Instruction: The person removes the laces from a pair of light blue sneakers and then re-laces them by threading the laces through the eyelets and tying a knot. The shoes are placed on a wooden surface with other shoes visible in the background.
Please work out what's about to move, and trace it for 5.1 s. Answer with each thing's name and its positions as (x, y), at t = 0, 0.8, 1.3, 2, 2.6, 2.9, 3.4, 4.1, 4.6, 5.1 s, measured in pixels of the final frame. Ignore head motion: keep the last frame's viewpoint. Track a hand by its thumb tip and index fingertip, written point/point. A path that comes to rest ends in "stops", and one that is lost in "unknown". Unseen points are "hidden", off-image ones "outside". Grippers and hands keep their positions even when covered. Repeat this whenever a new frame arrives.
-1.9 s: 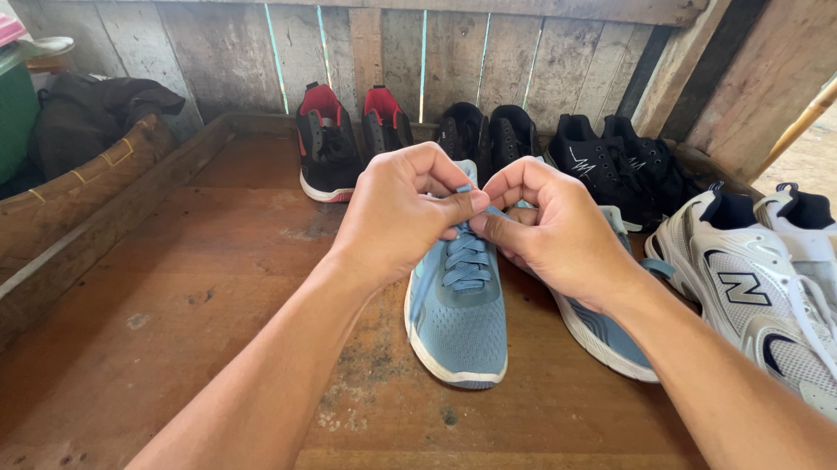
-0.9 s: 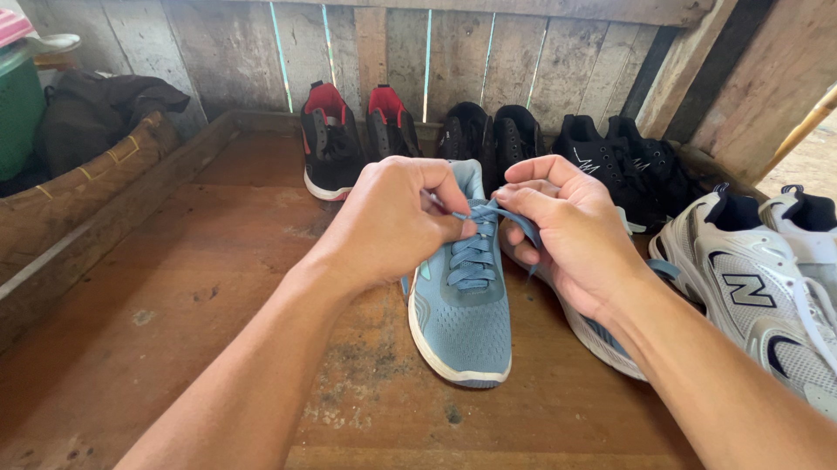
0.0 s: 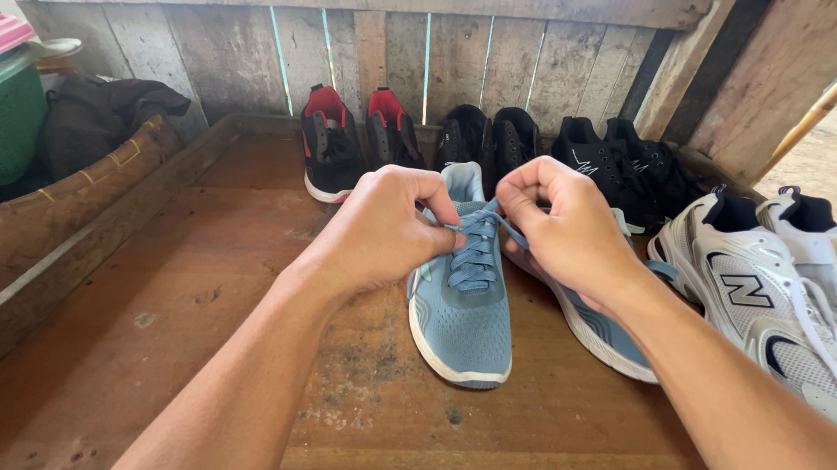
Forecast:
left hand: (460, 244)/(451, 236) (455, 236)/(445, 232) (467, 239)/(447, 236) (460, 250)/(453, 241) (455, 256)/(438, 249) (456, 261)/(438, 254) (458, 257)/(440, 251) (438, 222)/(427, 241) (433, 237)/(424, 240) (427, 230)/(414, 253)
right hand: (499, 193)/(500, 199) (505, 218)/(504, 216) (512, 199)/(506, 194) (517, 183)/(516, 193) (501, 228)/(499, 175) (487, 204)/(486, 200) (522, 184)/(522, 204) (513, 193)/(520, 206) (522, 193)/(520, 200) (530, 197)/(523, 214)

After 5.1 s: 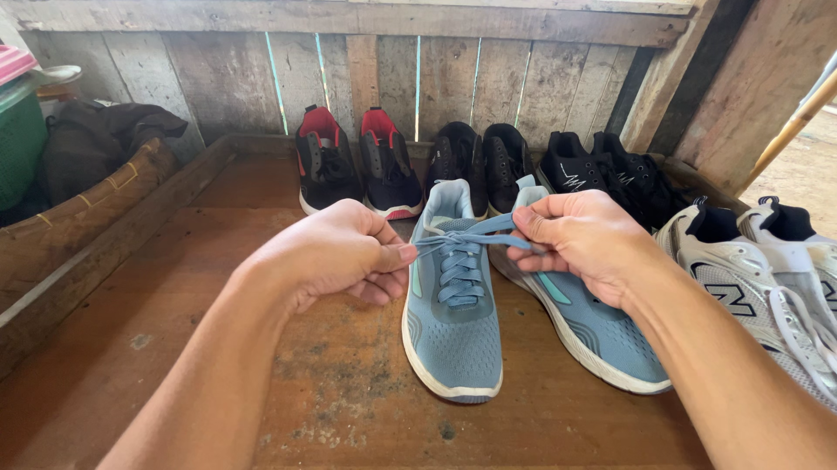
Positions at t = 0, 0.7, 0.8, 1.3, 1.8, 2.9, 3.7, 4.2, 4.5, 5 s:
light blue sneaker: (452, 309) (452, 309) (452, 309) (452, 309) (452, 313) (363, 302) (218, 298) stops
light blue sneaker: (583, 305) (583, 305) (583, 305) (583, 305) (583, 305) (583, 305) (583, 305) (549, 286) (493, 292) (449, 308)
flat blue shoelace: (460, 251) (459, 251) (460, 251) (455, 257) (456, 267) (378, 254) (264, 265) stops
flat blue shoelace: (643, 287) (643, 287) (643, 287) (643, 287) (643, 287) (643, 287) (605, 287) (587, 287) (519, 291) (457, 304)
left hand: (417, 249)/(405, 272) (405, 258)/(392, 275) (405, 259)/(392, 275) (417, 184)/(412, 207) (453, 217)/(446, 231) (324, 146)/(363, 224) (344, 106)/(396, 184) (454, 199)/(474, 246) (434, 188)/(475, 233) (388, 179)/(430, 224)
right hand: (517, 214)/(512, 230) (520, 219)/(515, 231) (519, 216)/(515, 229) (517, 179)/(504, 187) (463, 220)/(476, 227) (442, 196)/(390, 233) (489, 126)/(479, 154) (551, 168)/(528, 223) (525, 175)/(493, 244) (492, 194)/(464, 251)

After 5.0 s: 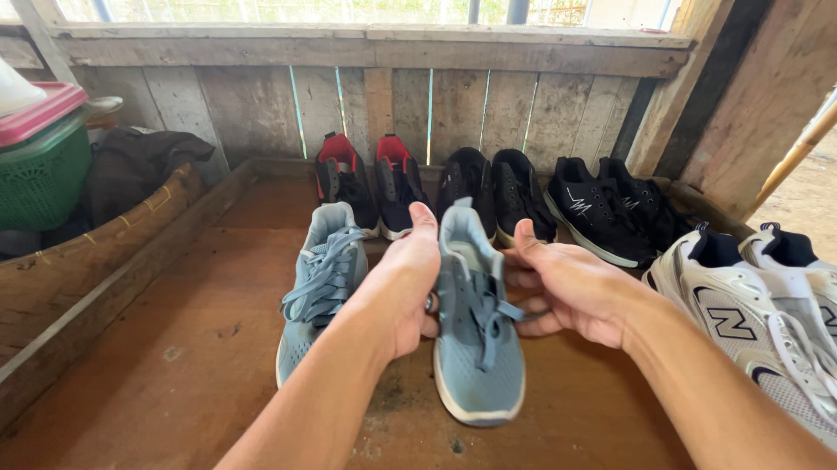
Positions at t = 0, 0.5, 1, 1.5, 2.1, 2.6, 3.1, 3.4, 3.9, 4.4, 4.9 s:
flat blue shoelace: (489, 316) (475, 312) (511, 254) (491, 274) (502, 218) (524, 275) (528, 242) (528, 290) (506, 266) (514, 248) (482, 207)
left hand: (419, 203)/(454, 243) (476, 216)/(463, 231) (506, 275)/(497, 286) (487, 241)/(486, 257) (476, 210)/(482, 239) (498, 211)/(504, 229) (491, 210)/(491, 241) (498, 190)/(501, 215) (489, 175)/(511, 204) (509, 193)/(524, 237) (444, 165)/(461, 201)
right hand: (513, 217)/(485, 268) (488, 333)/(500, 308) (548, 207)/(543, 230) (528, 217)/(526, 210) (596, 152)/(585, 180) (514, 183)/(472, 209) (561, 136)/(548, 171) (508, 165)/(506, 205) (548, 138)/(526, 173) (614, 104)/(592, 136) (683, 129)/(668, 151)

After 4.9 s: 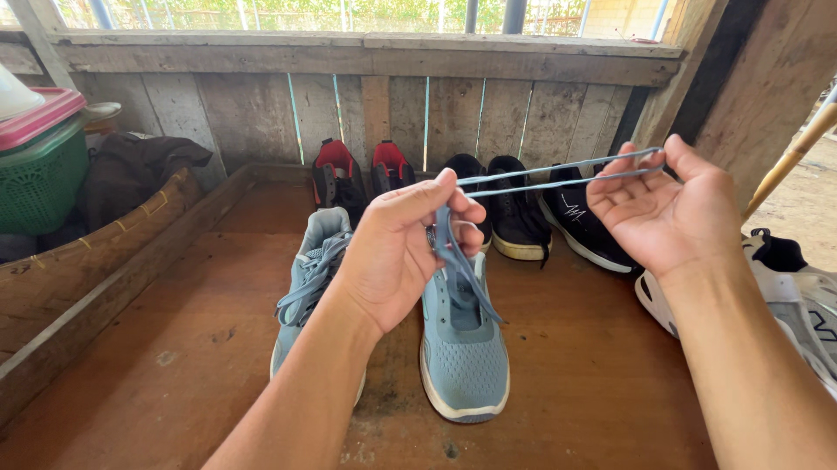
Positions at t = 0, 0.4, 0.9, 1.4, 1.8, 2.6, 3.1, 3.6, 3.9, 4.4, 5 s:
flat blue shoelace: (477, 209) (459, 261) (487, 255) (491, 216) (493, 236) (489, 240) (490, 248) (499, 280) (502, 256) (514, 259) (527, 290)
left hand: (441, 169)/(457, 204) (468, 196)/(478, 229) (479, 198)/(491, 230) (464, 220)/(477, 246) (485, 216)/(470, 259) (494, 213)/(503, 242) (484, 221)/(491, 250) (485, 230)/(492, 258) (484, 235)/(487, 260) (487, 243)/(487, 267) (493, 245)/(497, 266)
right hand: (674, 137)/(660, 159) (544, 185)/(553, 176) (505, 198)/(503, 218) (551, 173)/(551, 183) (528, 186)/(533, 205) (527, 173)/(526, 195) (525, 197)/(524, 206) (489, 220)/(490, 241) (512, 220)/(519, 237) (538, 220)/(536, 222) (511, 227)/(517, 246)

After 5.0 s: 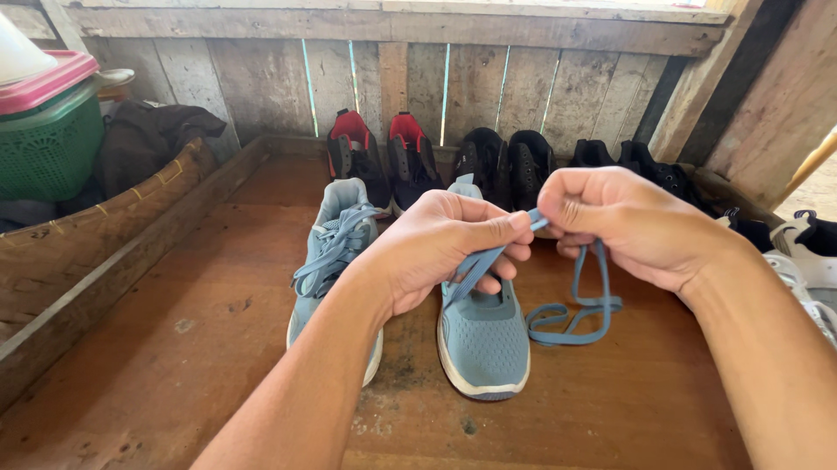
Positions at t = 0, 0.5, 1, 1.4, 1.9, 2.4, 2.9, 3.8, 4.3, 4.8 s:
flat blue shoelace: (556, 268) (560, 242) (567, 250) (545, 282) (518, 248) (539, 229) (544, 231) (541, 277) (532, 277) (507, 283)
left hand: (522, 219)/(524, 242) (507, 223)/(513, 240) (487, 237)/(493, 262) (492, 209)/(498, 233) (512, 222)/(522, 244) (505, 230)/(510, 247) (494, 250)/(497, 273) (472, 288)/(476, 285) (536, 268)/(529, 283) (474, 294)/(476, 308)
right hand: (541, 200)/(546, 222) (583, 170)/(587, 191) (587, 185)/(588, 200) (536, 185)/(532, 222) (527, 193)/(498, 208) (586, 152)/(548, 150) (639, 149)/(613, 141) (689, 123)/(649, 169) (616, 120)/(580, 176) (619, 143)/(601, 192)

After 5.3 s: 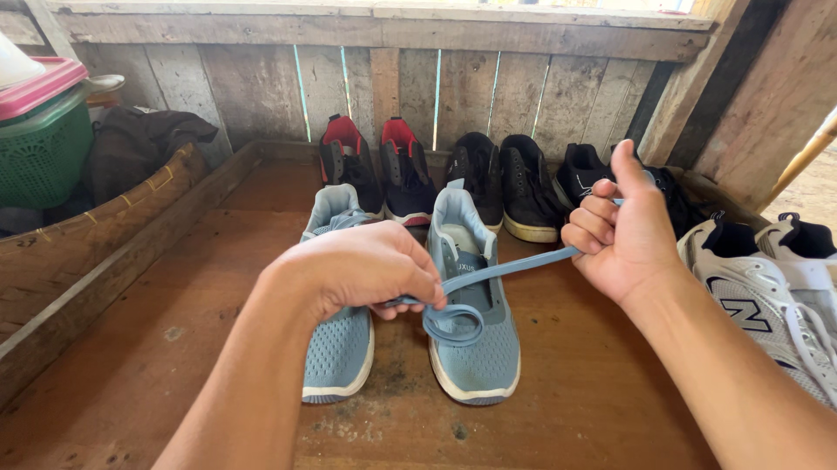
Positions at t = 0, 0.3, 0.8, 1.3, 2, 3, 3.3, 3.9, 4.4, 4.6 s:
flat blue shoelace: (477, 281) (511, 272) (507, 282) (530, 265) (528, 254) (482, 260) stops
left hand: (436, 295)/(438, 306) (487, 246)/(469, 245) (540, 259)/(530, 265) (527, 270)/(513, 274) (530, 254)/(527, 268) (487, 244)/(486, 252) (481, 243)/(481, 251) (476, 242)/(479, 252) (480, 244)/(480, 254) (486, 244)/(486, 254)
right hand: (634, 136)/(613, 191) (632, 130)/(612, 195) (602, 131)/(580, 199) (616, 131)/(596, 190) (616, 135)/(598, 189) (556, 192)/(535, 196) (568, 186)/(556, 210) (538, 220)/(537, 223) (563, 199)/(546, 182) (564, 194)/(551, 171)

